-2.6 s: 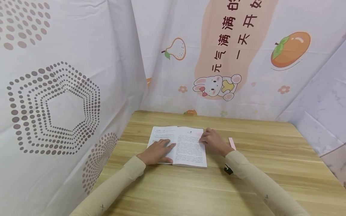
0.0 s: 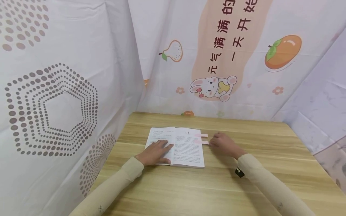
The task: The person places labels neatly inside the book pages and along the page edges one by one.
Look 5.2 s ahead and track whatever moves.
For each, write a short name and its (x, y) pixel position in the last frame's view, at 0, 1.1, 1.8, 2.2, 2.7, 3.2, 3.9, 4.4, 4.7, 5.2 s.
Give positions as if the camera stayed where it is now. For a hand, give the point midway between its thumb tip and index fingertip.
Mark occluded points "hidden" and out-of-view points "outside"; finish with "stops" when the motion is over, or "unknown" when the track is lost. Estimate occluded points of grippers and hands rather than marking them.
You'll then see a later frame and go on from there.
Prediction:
right hand: (210, 145) (227, 146) (229, 149) (230, 148) (231, 147) (229, 141) (230, 142) (226, 143) stops

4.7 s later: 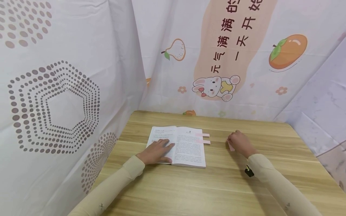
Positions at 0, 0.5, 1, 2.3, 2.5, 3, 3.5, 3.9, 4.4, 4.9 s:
right hand: (229, 142) (229, 141) (230, 141) (229, 140) (230, 139) (230, 138) (230, 138) (231, 136) (228, 137) (221, 140)

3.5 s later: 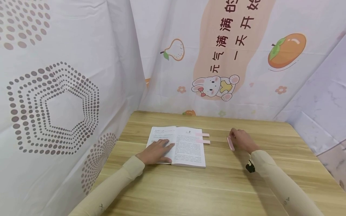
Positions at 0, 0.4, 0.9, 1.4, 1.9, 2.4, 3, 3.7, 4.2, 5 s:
pink sticky label: hidden (232, 137) (230, 138) (226, 139) (218, 141) (209, 144) (202, 147) (201, 150) stops
right hand: (230, 138) (231, 135) (228, 136) (221, 140) (212, 142) (205, 145) (200, 149) (199, 152) stops

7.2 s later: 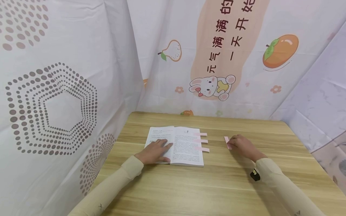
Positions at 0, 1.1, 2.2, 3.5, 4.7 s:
right hand: (229, 147) (226, 141) (228, 140) (227, 138) (228, 136)

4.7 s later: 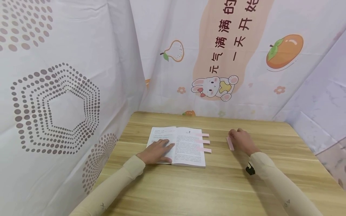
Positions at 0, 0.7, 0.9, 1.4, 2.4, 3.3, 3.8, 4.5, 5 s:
pink sticky label: (230, 139) (228, 140) (227, 139) (222, 142) (213, 148) (203, 155) (201, 158) stops
right hand: (230, 136) (225, 138) (224, 141) (217, 143) (209, 148) (201, 156) (200, 160) stops

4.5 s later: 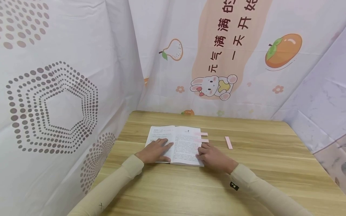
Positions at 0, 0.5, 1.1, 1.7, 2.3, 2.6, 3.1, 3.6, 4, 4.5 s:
left hand: (170, 154) (170, 154) (175, 156) (178, 160) (174, 159) (169, 158) (163, 155) (170, 157) (173, 163) (173, 162)
right hand: (198, 159) (198, 158) (207, 154) (220, 147) (223, 147) (223, 148) (225, 147) (228, 147) stops

